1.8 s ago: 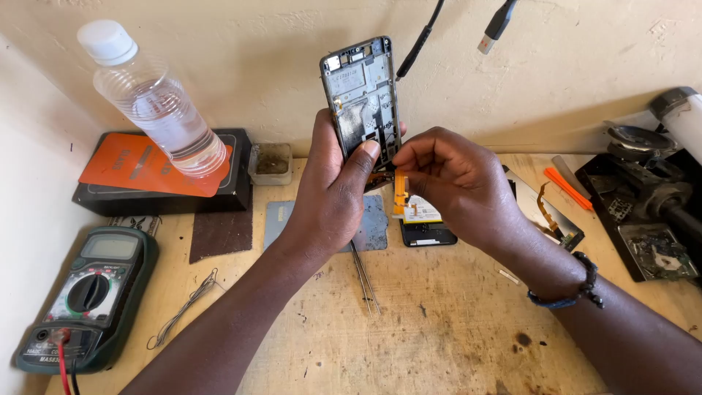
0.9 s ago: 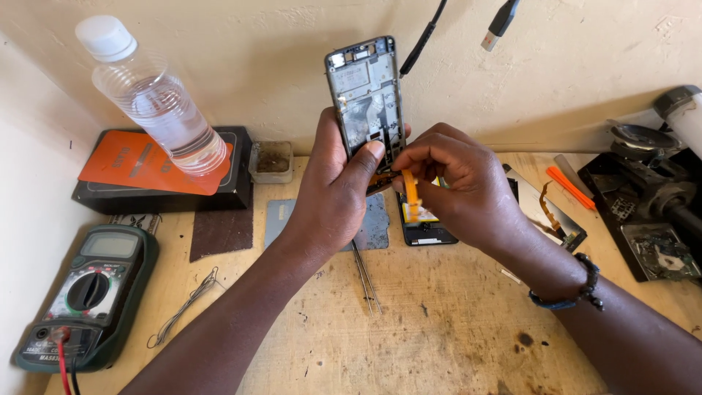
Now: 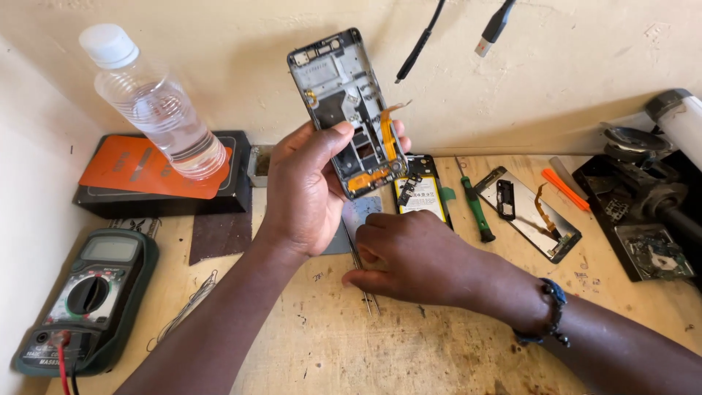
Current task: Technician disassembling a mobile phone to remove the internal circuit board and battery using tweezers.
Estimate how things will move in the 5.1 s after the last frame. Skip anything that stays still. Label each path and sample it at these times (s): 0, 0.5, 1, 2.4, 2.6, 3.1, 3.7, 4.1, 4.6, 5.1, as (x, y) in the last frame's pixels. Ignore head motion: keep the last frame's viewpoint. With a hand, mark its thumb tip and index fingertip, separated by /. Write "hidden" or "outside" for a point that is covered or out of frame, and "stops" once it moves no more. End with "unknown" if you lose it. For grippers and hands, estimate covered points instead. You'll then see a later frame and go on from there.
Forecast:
grey phone midframe: (347, 112) (331, 127) (299, 126) (333, 159) (333, 158) (336, 158) (338, 151) (339, 144) (343, 144) (331, 125)
small circuit board with orange flex cable: (387, 169) (368, 185) (344, 165) (362, 176) (362, 175) (364, 188) (374, 191) (377, 203) (377, 202) (375, 185)
metal tweezers: (358, 261) (362, 245) (402, 199) (368, 238) (359, 244) (385, 267) (414, 223) (416, 227) (416, 222) (426, 206)
left hand: (348, 130)/(376, 117) (318, 113)/(368, 100) (228, 79)/(340, 109) (283, 123)/(365, 148) (284, 121)/(366, 148) (290, 119)/(362, 135) (291, 108)/(367, 125) (298, 107)/(385, 105) (300, 107)/(387, 105) (288, 103)/(369, 85)
right hand: (348, 280)/(376, 260) (382, 255)/(383, 256) (416, 213)/(392, 164) (390, 216)/(386, 220) (391, 226)/(383, 220) (408, 221)/(392, 227) (387, 209)/(388, 194) (375, 220)/(386, 206) (388, 205)/(392, 194) (393, 190)/(394, 160)

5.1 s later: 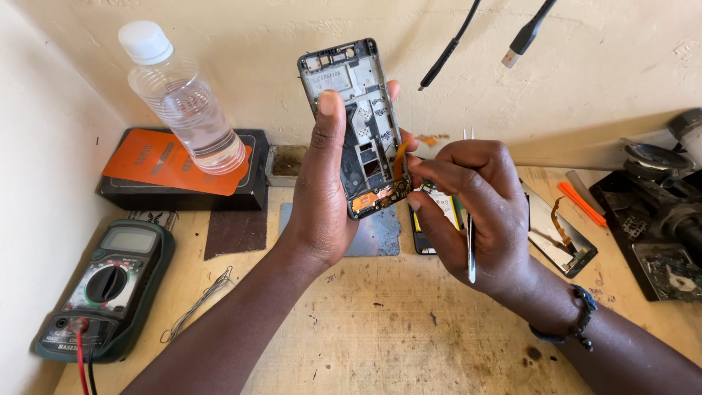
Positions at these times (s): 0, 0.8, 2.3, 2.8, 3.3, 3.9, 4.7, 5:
grey phone midframe: (358, 126) (380, 130) (356, 126) (353, 125) (353, 125) (355, 126) (398, 134) (406, 141)
small circuit board with orange flex cable: (398, 188) (405, 198) (388, 217) (384, 214) (382, 215) (388, 216) (410, 229) (418, 228)
metal tweezers: (469, 208) (479, 221) (448, 264) (444, 264) (442, 266) (445, 250) stops
left hand: (320, 102)/(396, 88) (363, 123)/(413, 99) (312, 111)/(411, 89) (307, 108)/(403, 87) (309, 106)/(402, 87) (315, 106)/(404, 90) (404, 155)/(432, 146) (412, 168)/(436, 145)
right hand: (416, 193)/(419, 163) (419, 189)/(421, 184) (395, 229)/(399, 211) (394, 229)/(391, 221) (394, 232)/(388, 228) (392, 227)/(399, 220) (400, 213)/(397, 205) (424, 216)/(397, 217)

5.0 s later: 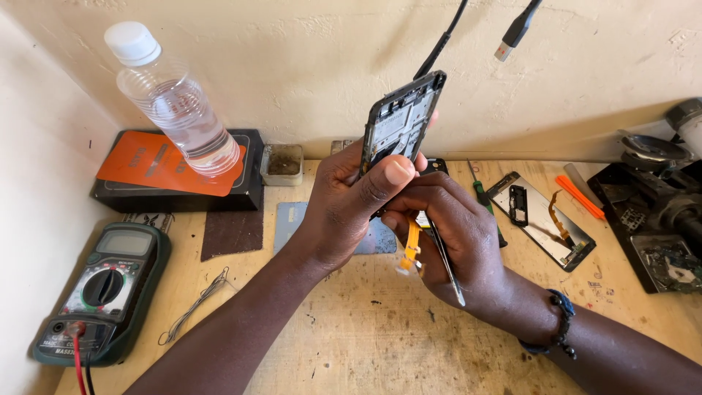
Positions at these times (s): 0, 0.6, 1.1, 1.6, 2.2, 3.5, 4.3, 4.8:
small circuit board with orange flex cable: (412, 226) (408, 226) (410, 227) (410, 232) (406, 232) (397, 226) (411, 228) (390, 240)
metal tweezers: (440, 248) (436, 255) (436, 260) (430, 266) (426, 266) (431, 253) (425, 246) (408, 248)
left hand: (404, 166)/(429, 141) (404, 174)/(421, 176) (399, 172)/(423, 174) (370, 153)/(432, 138) (352, 144)/(432, 124) (350, 148)/(429, 117) (379, 146)/(426, 138) (372, 136)/(424, 123)
right hand: (418, 214)/(391, 215) (415, 214)/(393, 219) (416, 219)/(394, 227) (399, 222)/(391, 226) (401, 221)/(389, 227) (384, 230)/(391, 209) (380, 213)/(390, 210) (392, 225)/(389, 226)

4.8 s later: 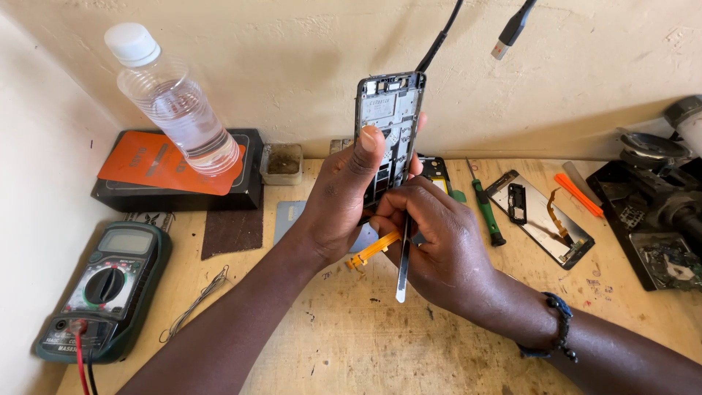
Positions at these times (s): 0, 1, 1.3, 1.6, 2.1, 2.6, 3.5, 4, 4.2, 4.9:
grey phone midframe: (388, 138) (401, 139) (397, 140) (398, 144) (398, 145) (398, 145) (394, 145) (392, 145) (392, 145) (359, 128)
small circuit board with orange flex cable: (388, 238) (391, 248) (400, 249) (402, 255) (405, 255) (406, 254) (406, 258) (407, 261) (409, 261) (460, 257)
metal tweezers: (406, 246) (412, 237) (395, 238) (390, 238) (386, 237) (383, 237) (376, 240) (375, 240) (376, 241) (457, 235)
left hand: (369, 134)/(422, 122) (403, 154)/(418, 173) (380, 147)/(427, 127) (368, 146)/(433, 133) (361, 144)/(435, 134) (360, 143)/(436, 135) (353, 136)/(437, 135) (349, 134)/(437, 135) (349, 135)/(437, 136) (309, 100)/(406, 108)
right hand: (390, 223)/(386, 224) (393, 222)/(392, 230) (379, 216)/(387, 229) (373, 220)/(381, 228) (375, 223)/(381, 229) (394, 233)/(376, 231) (386, 229)/(373, 228) (381, 229)/(373, 227) (381, 230)/(373, 229) (397, 208)/(406, 197)

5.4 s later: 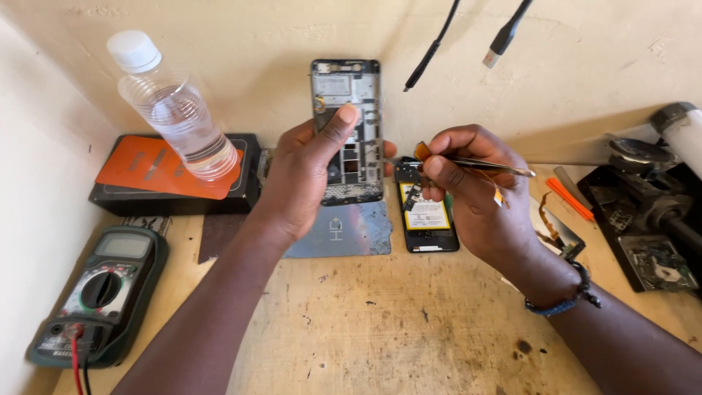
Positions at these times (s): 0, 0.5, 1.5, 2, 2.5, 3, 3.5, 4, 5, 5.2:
grey phone midframe: (349, 133) (345, 177) (372, 243) stops
small circuit board with orange flex cable: (426, 157) (428, 156) (412, 174) (406, 169) (428, 173) (427, 170) (420, 164) (424, 165) (429, 174) (430, 174)
metal tweezers: (474, 165) (493, 169) (471, 170) (483, 165) (499, 167) (488, 169) (487, 174) (494, 173) (509, 177) (510, 176)
left hand: (353, 112)/(373, 129) (364, 167)/(371, 151) (399, 165)/(395, 176) (377, 150)/(381, 165) (393, 160)/(400, 171) (402, 166)/(408, 180) (396, 157)/(407, 173) (399, 161)/(406, 177) (400, 169)/(409, 180) (400, 171)/(410, 183)
right hand: (429, 164)/(434, 153) (434, 162)/(430, 143) (411, 175)/(403, 161) (424, 159)/(419, 160) (444, 134)/(430, 153) (438, 140)/(424, 155) (431, 153)/(424, 165) (437, 148)/(431, 163) (445, 162)/(437, 171) (445, 162)/(439, 175)

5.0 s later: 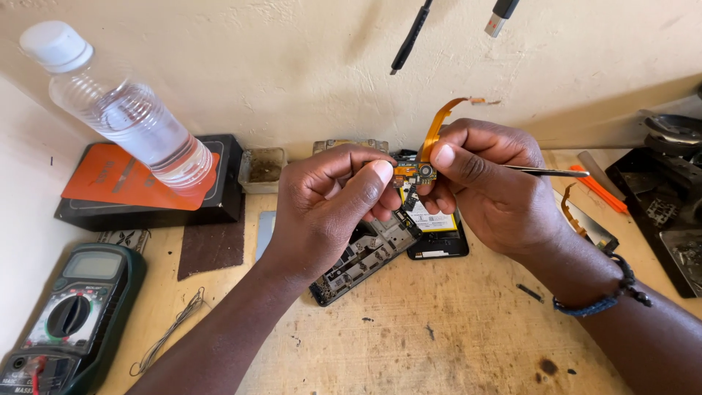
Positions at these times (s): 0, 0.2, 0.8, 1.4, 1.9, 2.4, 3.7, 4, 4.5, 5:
metal tweezers: (520, 170) (521, 170) (523, 170) (519, 170) (521, 170) (518, 170) (511, 162) (511, 163) (514, 161) (514, 152)
left hand: (383, 168)/(397, 179) (382, 169)/(398, 183) (384, 172)/(401, 182) (386, 173)/(400, 182) (386, 173)/(402, 169) (387, 174)/(403, 160) (391, 171)/(406, 155) (392, 172)/(407, 157) (393, 173)/(408, 153) (416, 194)/(423, 159)
right hand: (439, 155)/(430, 167) (439, 155)/(433, 171) (440, 156)/(436, 171) (442, 158)/(436, 168) (440, 158)/(438, 166) (438, 156)/(435, 166) (439, 155)/(436, 159) (440, 154)/(435, 153) (437, 151)/(439, 169) (437, 157)/(439, 178)

